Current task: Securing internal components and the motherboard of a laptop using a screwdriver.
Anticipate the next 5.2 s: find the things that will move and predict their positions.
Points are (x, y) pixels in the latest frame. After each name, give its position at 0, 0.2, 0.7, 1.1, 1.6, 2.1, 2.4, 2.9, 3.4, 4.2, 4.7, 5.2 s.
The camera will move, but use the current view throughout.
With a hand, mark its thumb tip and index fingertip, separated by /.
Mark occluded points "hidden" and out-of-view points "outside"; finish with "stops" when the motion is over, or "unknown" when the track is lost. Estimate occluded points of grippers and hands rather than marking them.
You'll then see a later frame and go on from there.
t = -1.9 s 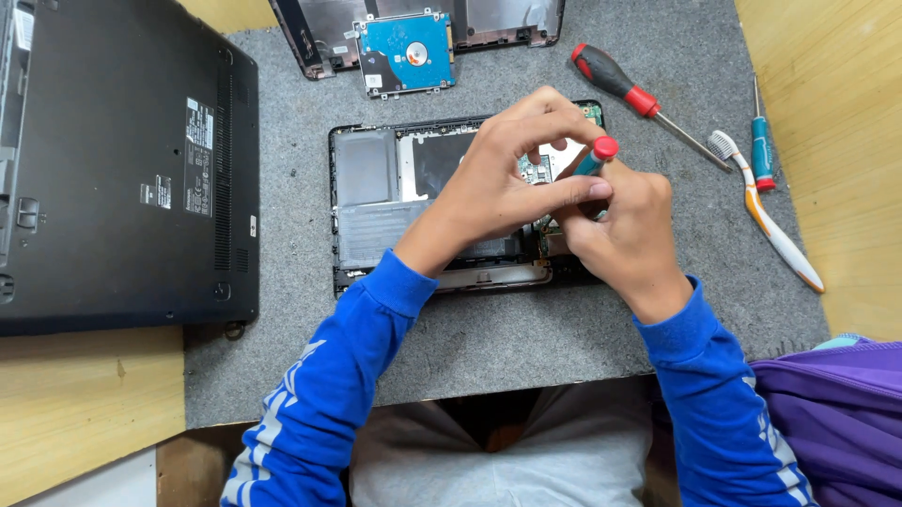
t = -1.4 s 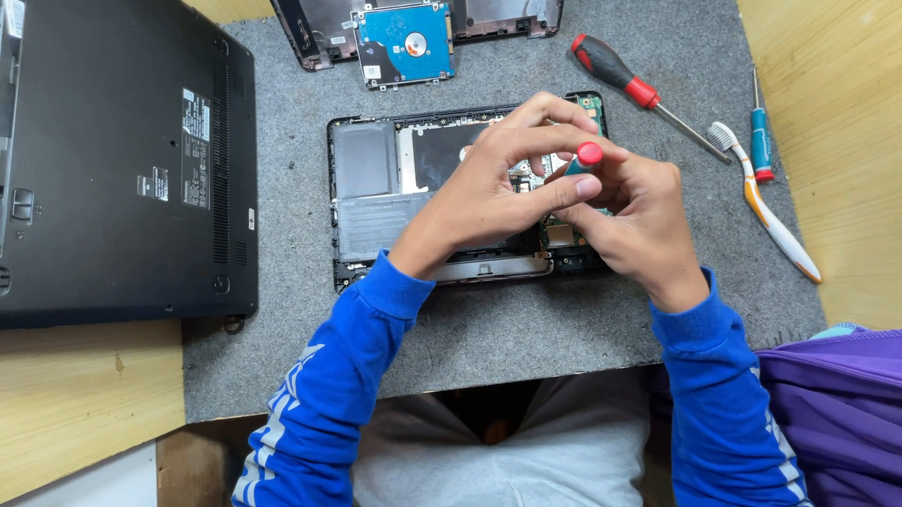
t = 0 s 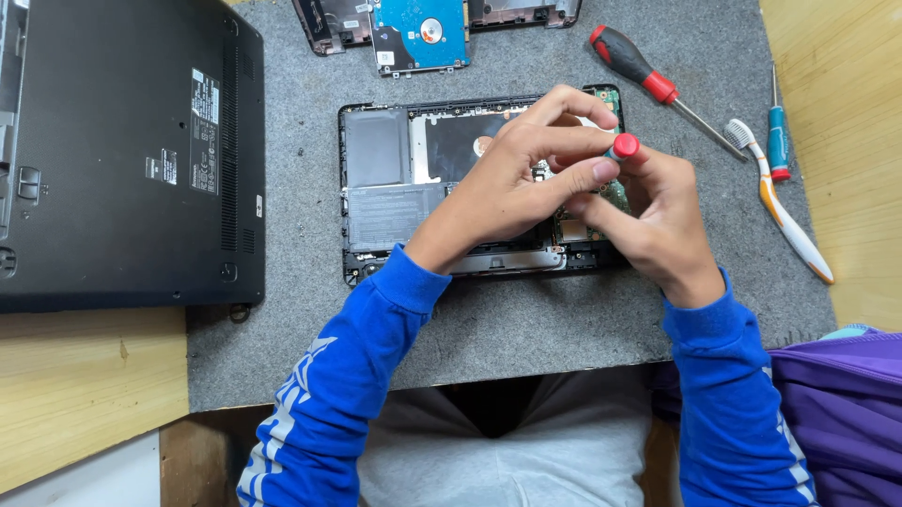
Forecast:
teal precision screwdriver with red cap: (612, 158) (616, 163) (606, 150) (610, 149) (619, 152) (609, 151) (643, 136) (655, 135) (674, 126) (717, 106) (679, 24) (659, 73)
tiny screw: hidden hidden hidden hidden hidden hidden hidden hidden hidden hidden (525, 87) (532, 107)
left hand: (610, 171)/(631, 153) (628, 182)/(642, 106) (619, 162)/(621, 136) (619, 157)/(640, 103) (604, 154)/(629, 138) (603, 159)/(637, 123) (445, 78)/(474, 65) (297, 150)/(285, 160) (282, 153)/(280, 159) (327, 104)/(305, 97) (522, 96)/(515, 70) (532, 123)/(528, 97)
right hand: (571, 191)/(573, 165) (579, 182)/(577, 175) (577, 185)/(581, 175) (579, 177)/(607, 163) (582, 180)/(583, 151) (574, 181)/(582, 161) (595, 153)/(615, 156) (618, 133)/(631, 137) (638, 123)/(653, 124) (678, 100)/(678, 92) (636, 32)/(639, 34) (602, 78)/(630, 71)

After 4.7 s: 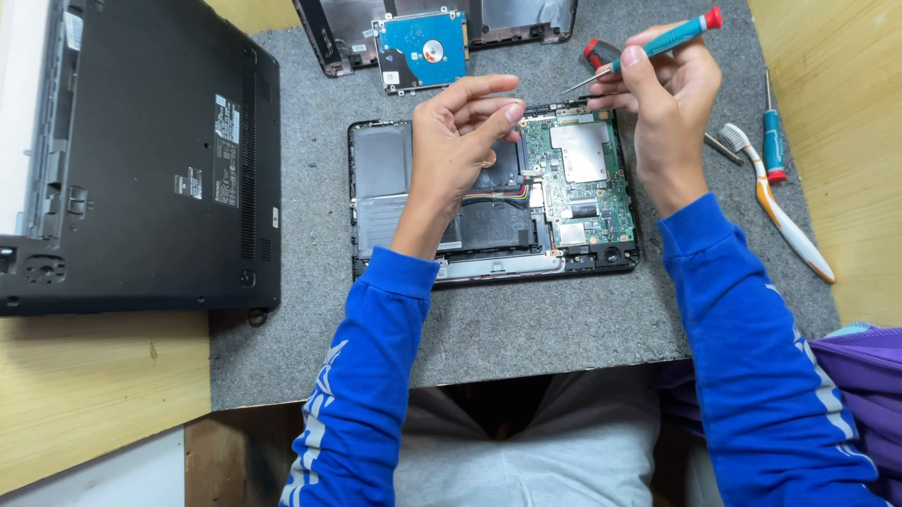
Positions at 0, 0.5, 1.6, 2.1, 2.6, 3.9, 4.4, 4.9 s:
teal precision screwdriver with red cap: (665, 42) (646, 89) (607, 105) (594, 114) (579, 111) (580, 111) (561, 106) (566, 110)
tiny screw: (523, 104) (530, 122) (538, 173) (532, 173) hidden hidden hidden hidden
left hand: (520, 112)/(513, 89) (530, 137)/(526, 113) (533, 164)/(530, 139) (528, 172)/(534, 157) (543, 164)/(544, 152) (528, 191)/(536, 161) (536, 160)/(542, 160) (524, 162)/(542, 173)
right hand: (625, 50)/(629, 52) (592, 94)/(619, 87) (566, 121)/(585, 117) (557, 130)/(569, 125) (529, 130)/(571, 139) (545, 127)/(565, 117) (541, 132)/(541, 93) (533, 134)/(533, 107)

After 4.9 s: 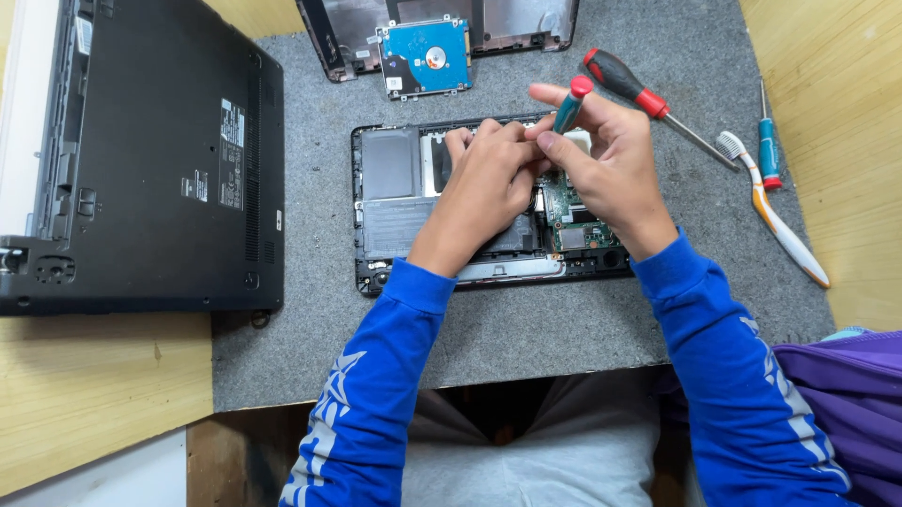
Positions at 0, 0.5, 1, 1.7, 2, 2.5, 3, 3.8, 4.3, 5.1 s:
teal precision screwdriver with red cap: (567, 111) (561, 127) (560, 115) (561, 113) (564, 110) (618, 85) (619, 94) (602, 66) (609, 74) (621, 43)
opened laptop with exposed motherboard: (489, 203) (489, 203) (489, 203) (489, 203) (489, 203) (489, 203) (489, 203) (489, 203) (482, 225) (492, 217)
left hand: (525, 163)/(542, 173) (585, 129)/(581, 99) (572, 122)/(582, 74) (562, 117)/(579, 81) (561, 119)/(580, 79) (334, 89)/(351, 48) (317, 167)/(318, 168) (296, 169)/(300, 173) (297, 150)/(293, 152) (295, 128)/(296, 128)
right hand: (534, 135)/(533, 108) (526, 134)/(557, 144) (532, 133)/(566, 131) (542, 141)/(553, 118) (538, 145)/(542, 117) (574, 102)/(613, 95) (588, 98)/(610, 93) (588, 75)/(580, 86) (590, 86)/(592, 96) (599, 57)/(601, 67)

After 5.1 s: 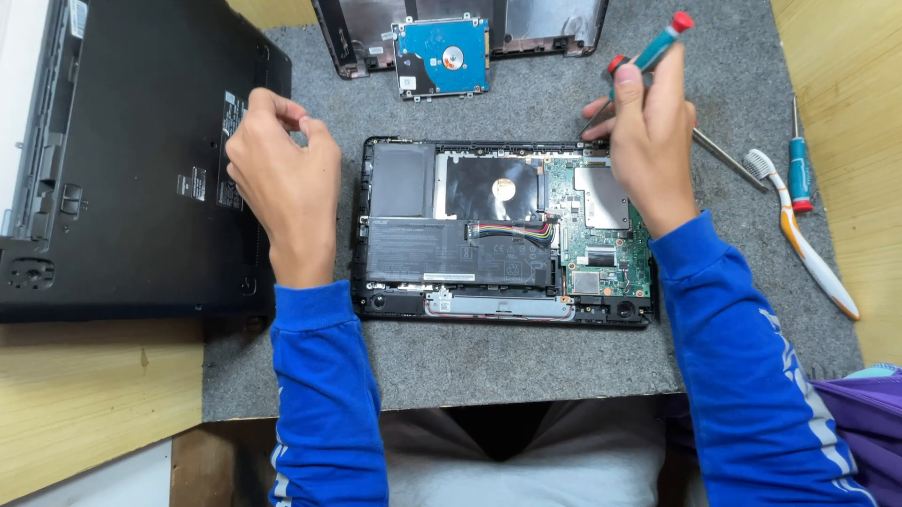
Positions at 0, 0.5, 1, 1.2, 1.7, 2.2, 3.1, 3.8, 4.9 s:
teal precision screwdriver with red cap: (651, 54) (607, 60) (629, 93) (603, 123) (617, 132) (619, 139) (613, 130) (619, 84) (585, 103)
tiny screw: hidden hidden (500, 130) (498, 134) (493, 135) (494, 136) (496, 152) hidden hidden
left hand: (298, 128)/(299, 128) (365, 126)/(367, 126) (497, 136)/(491, 135) (497, 141)/(494, 135) (488, 134)/(483, 136) (485, 129)/(488, 156) (490, 145)/(495, 164) (519, 193)/(515, 160) (548, 162)/(545, 160)
right hand: (626, 67)/(627, 78) (588, 89)/(585, 104) (562, 104)/(608, 87) (544, 120)/(590, 110) (550, 128)/(595, 120) (554, 132)/(601, 121) (542, 131)/(598, 121) (570, 94)/(601, 88) (536, 119)/(564, 115)

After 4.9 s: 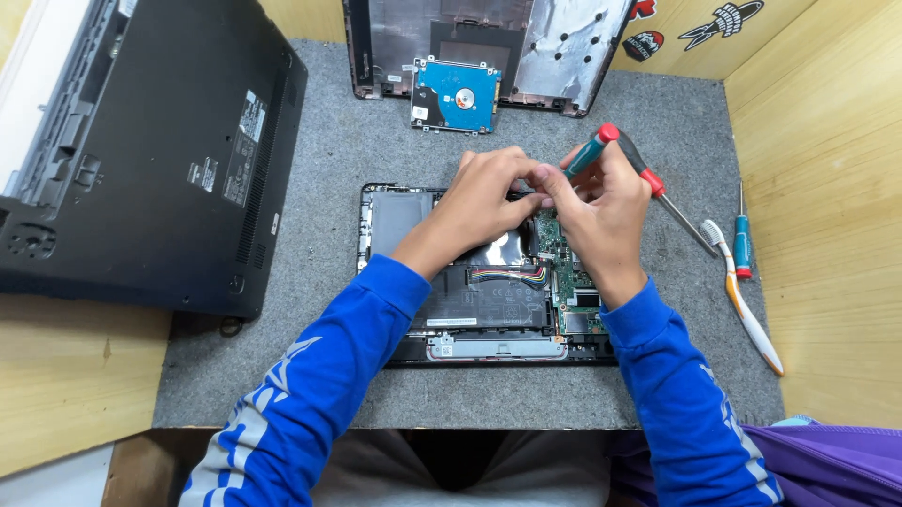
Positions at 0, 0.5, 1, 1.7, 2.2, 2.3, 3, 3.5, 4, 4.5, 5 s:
teal precision screwdriver with red cap: (585, 156) (581, 155) (581, 158) (611, 148) (619, 149) (617, 150) (614, 162) (616, 163) (621, 167) (659, 157) (654, 164)
left hand: (543, 202)/(541, 200) (541, 200)/(542, 202) (545, 201)/(547, 196) (533, 195)/(550, 195) (537, 201)/(544, 200) (537, 200)/(542, 201) (537, 206)/(539, 203) (536, 196)/(543, 199) (539, 182)/(551, 188) (545, 174)/(561, 189) (539, 164)/(554, 186)
right hand: (540, 163)/(565, 164) (552, 164)/(560, 149) (543, 167)/(562, 163) (567, 152)/(592, 149) (573, 150)/(599, 148) (571, 150)/(596, 149) (571, 162)/(592, 158) (571, 161)/(593, 158) (574, 162)/(595, 161) (618, 148)/(633, 151) (610, 150)/(629, 156)

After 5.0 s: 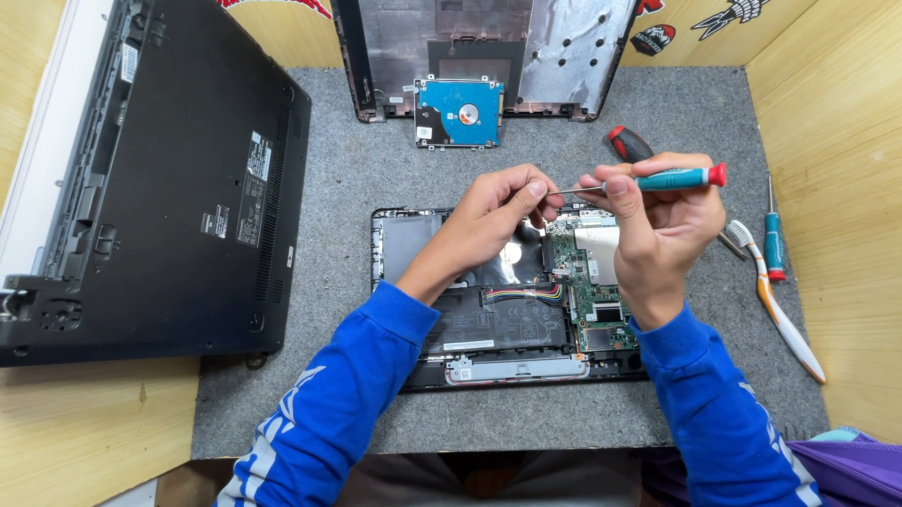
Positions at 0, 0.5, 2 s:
teal precision screwdriver with red cap: (667, 180) (653, 201) (655, 176)
left hand: (546, 182)/(563, 202) (543, 182)/(563, 197) (551, 200)/(558, 193)
right hand: (618, 168)/(640, 172) (594, 183)/(623, 188) (604, 169)/(625, 169)

